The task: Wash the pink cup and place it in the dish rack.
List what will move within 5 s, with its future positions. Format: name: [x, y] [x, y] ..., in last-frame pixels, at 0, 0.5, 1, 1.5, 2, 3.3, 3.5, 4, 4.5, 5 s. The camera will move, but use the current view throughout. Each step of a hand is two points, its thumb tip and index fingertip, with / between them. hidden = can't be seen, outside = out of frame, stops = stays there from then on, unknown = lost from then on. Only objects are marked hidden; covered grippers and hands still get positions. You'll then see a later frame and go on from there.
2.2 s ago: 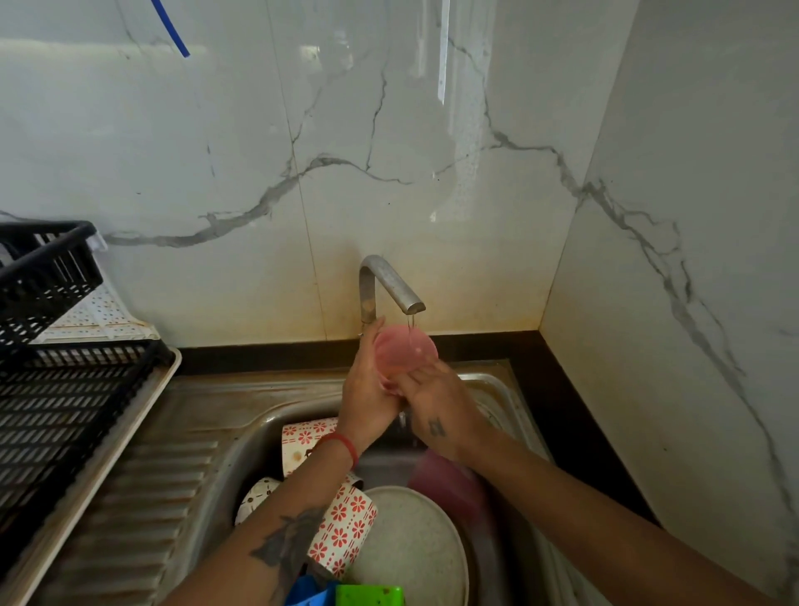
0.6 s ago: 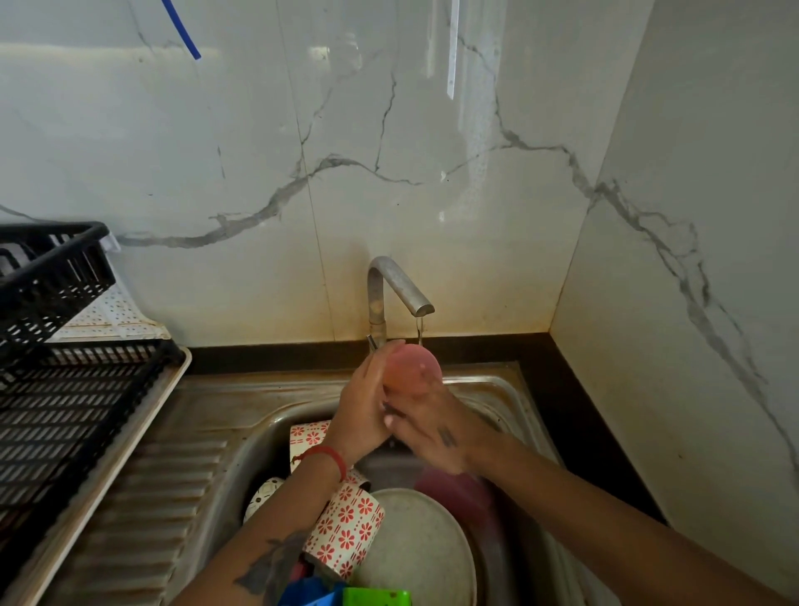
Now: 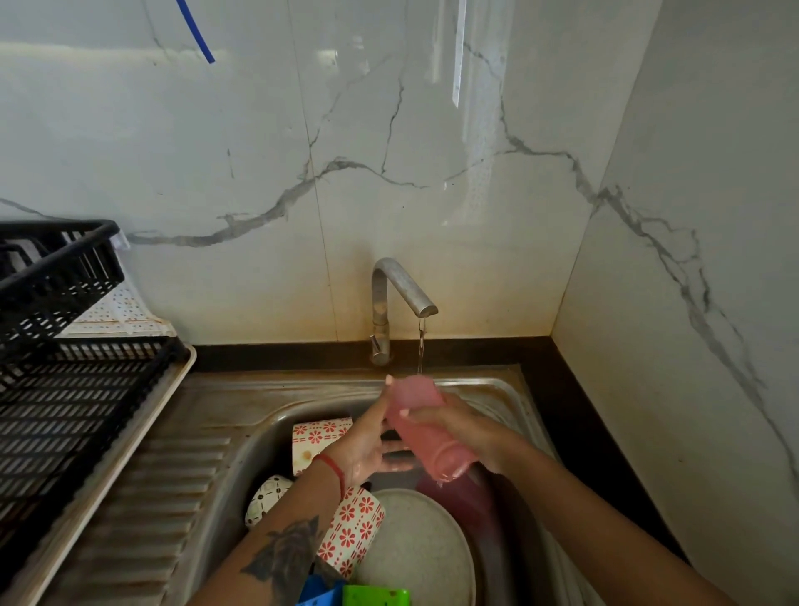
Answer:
pink plastic cup: [429, 429] [415, 396] [398, 376] [423, 382] [425, 375] [425, 391] [422, 376] [443, 357] [428, 369] [423, 391]
left hand: [398, 380]/[414, 401] [400, 375]/[415, 365] [403, 363]/[406, 352] [401, 382]/[409, 359] [405, 363]/[412, 345] [422, 354]/[406, 339] [386, 343]/[400, 341] [390, 338]/[408, 341] [420, 369]/[437, 373] [383, 339]/[401, 356]
right hand: [400, 415]/[417, 395] [410, 415]/[387, 345] [399, 414]/[393, 334] [411, 404]/[403, 345] [413, 384]/[402, 342] [409, 412]/[432, 380] [415, 417]/[440, 360] [466, 376]/[466, 332] [436, 381]/[432, 324] [428, 409]/[427, 384]

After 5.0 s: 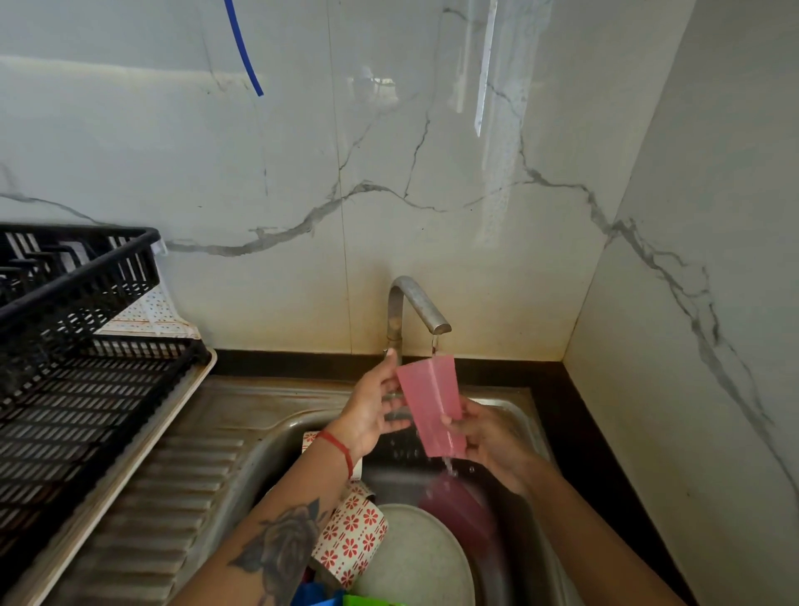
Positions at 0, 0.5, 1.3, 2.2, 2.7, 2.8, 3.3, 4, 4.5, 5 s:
pink plastic cup: [433, 405] [435, 435] [335, 446] outside outside outside outside stops
pink plastic cup: [461, 510] [461, 510] [461, 510] [461, 510] [461, 510] [461, 510] [461, 510] [461, 510] [461, 509] [411, 425]
left hand: [397, 353]/[413, 371] [417, 410]/[411, 429] [254, 487]/[242, 465] outside outside outside outside/[116, 543] [367, 604]/[346, 541] [370, 603]/[346, 540] [436, 475]/[373, 388]
right hand: [436, 424]/[436, 400] [430, 475]/[447, 406] [329, 453]/[352, 402] outside outside outside [92, 518]/[89, 463] [437, 515]/[419, 474] [456, 497]/[454, 486] [429, 457]/[419, 440]

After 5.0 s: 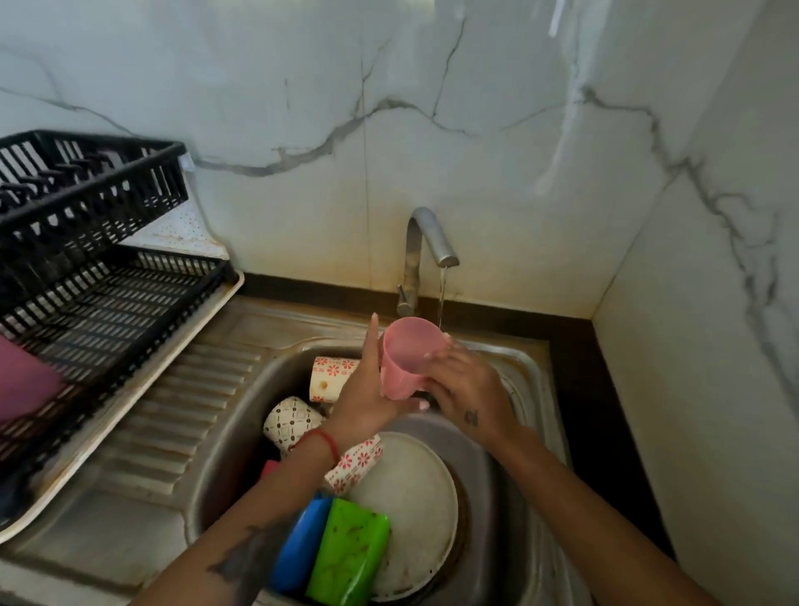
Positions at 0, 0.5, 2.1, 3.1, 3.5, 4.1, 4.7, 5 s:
pink plastic cup: [411, 357] [450, 310] [431, 315] [438, 319] [457, 329] [443, 324] [446, 326] [436, 318]
left hand: [428, 407]/[377, 318] [451, 333]/[444, 285] [438, 348]/[429, 282] [449, 345]/[435, 290] [470, 369]/[459, 294] [455, 368]/[451, 291] [452, 367]/[450, 296] [442, 355]/[441, 291]
right hand: [424, 390]/[415, 373] [435, 356]/[421, 319] [432, 357]/[417, 333] [419, 349]/[413, 342] [439, 328]/[440, 312] [423, 320]/[424, 317] [431, 335]/[432, 324] [419, 308]/[404, 302]

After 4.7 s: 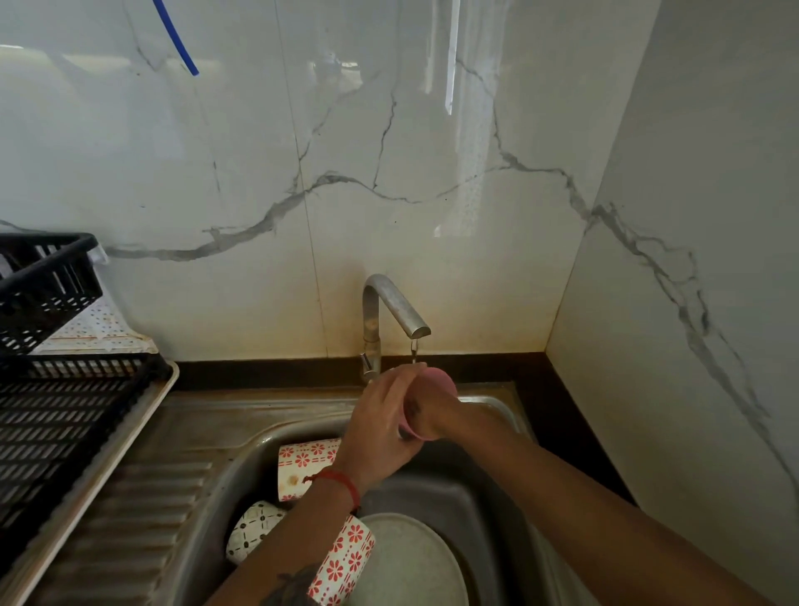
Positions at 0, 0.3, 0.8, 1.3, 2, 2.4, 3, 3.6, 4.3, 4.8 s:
pink plastic cup: [427, 397] [417, 392] [408, 432] [434, 424] [410, 396] [396, 420] [397, 409] [408, 408] [410, 411] [421, 407]
left hand: [436, 436]/[424, 363] [423, 424]/[413, 359] [422, 427]/[394, 382] [406, 397]/[414, 391] [383, 391]/[389, 372] [397, 399]/[405, 389] [406, 398]/[404, 379] [399, 375]/[408, 386] [392, 380]/[412, 396] [397, 366]/[401, 360]
right hand: [407, 403]/[404, 389] [392, 380]/[375, 376] [403, 454]/[437, 381] [406, 429]/[422, 393] [404, 426]/[402, 361] [398, 455]/[375, 362] [387, 447]/[377, 351] [400, 375]/[429, 355] [394, 450]/[406, 382] [394, 462]/[417, 407]

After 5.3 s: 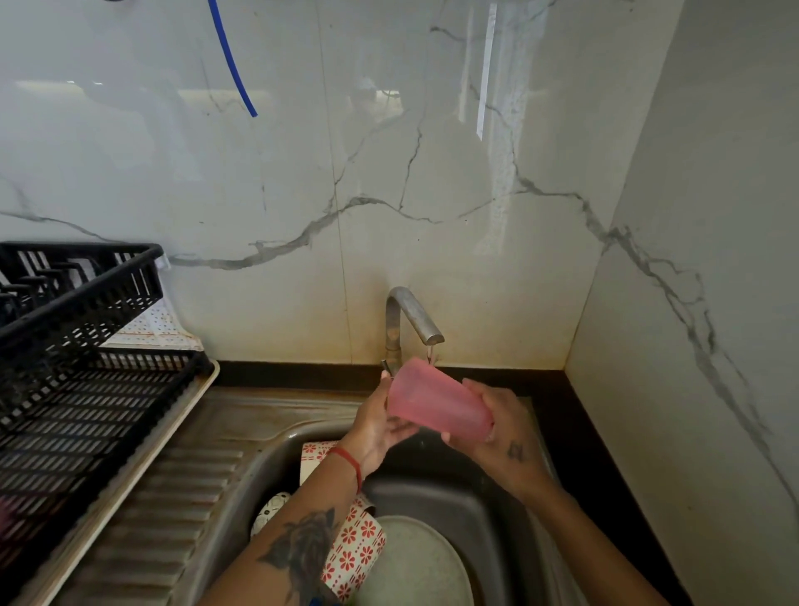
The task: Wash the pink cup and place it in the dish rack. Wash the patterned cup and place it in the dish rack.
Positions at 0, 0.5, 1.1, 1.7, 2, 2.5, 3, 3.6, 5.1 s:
pink plastic cup: [438, 401] [464, 445] [353, 473] outside outside outside outside outside hidden
white mug with red flowers: [355, 551] [355, 551] [355, 551] [355, 551] [355, 551] [355, 551] [355, 551] [339, 561] [424, 383]
left hand: [396, 375]/[412, 384] [412, 433]/[457, 456] [259, 510]/[256, 496] outside outside outside outside/[128, 599] outside [408, 357]/[416, 370]
right hand: [434, 433]/[463, 374] [449, 480]/[475, 417] [339, 518]/[361, 438] outside outside outside [203, 527]/[210, 484] [320, 581]/[336, 503] [391, 409]/[394, 378]

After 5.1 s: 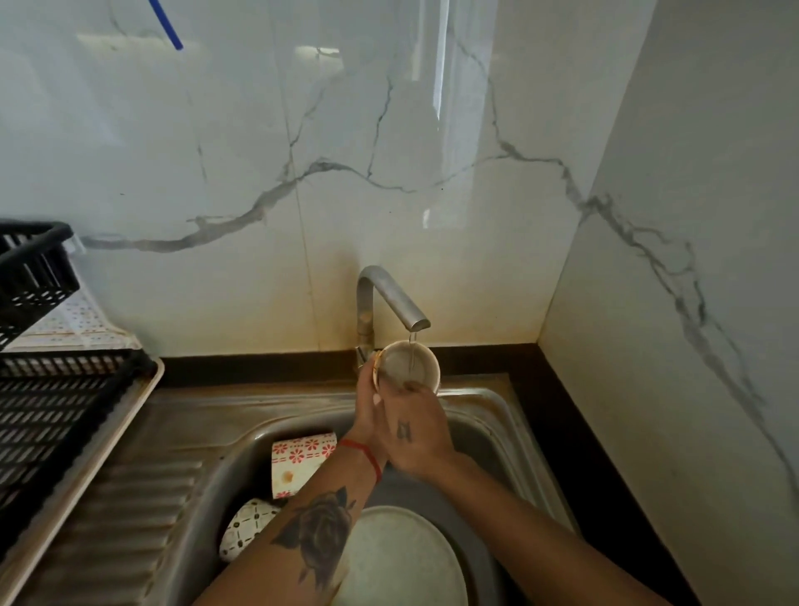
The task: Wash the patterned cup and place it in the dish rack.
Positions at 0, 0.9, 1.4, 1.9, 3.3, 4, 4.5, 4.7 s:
white mug with red flowers: [406, 370] [410, 370] [402, 376] [392, 374] [401, 369] [403, 379] [403, 382] [400, 390]
left hand: [388, 343]/[395, 356] [377, 356]/[408, 364] [367, 353]/[400, 377] [359, 357]/[393, 370] [362, 349]/[402, 369] [386, 352]/[396, 372] [379, 359]/[397, 369] [383, 360]/[397, 377]
right hand: [372, 402]/[373, 367] [386, 393]/[385, 385] [407, 405]/[400, 384] [370, 395]/[371, 378] [400, 407]/[393, 386] [405, 414]/[395, 377] [390, 416]/[390, 377] [408, 433]/[392, 395]

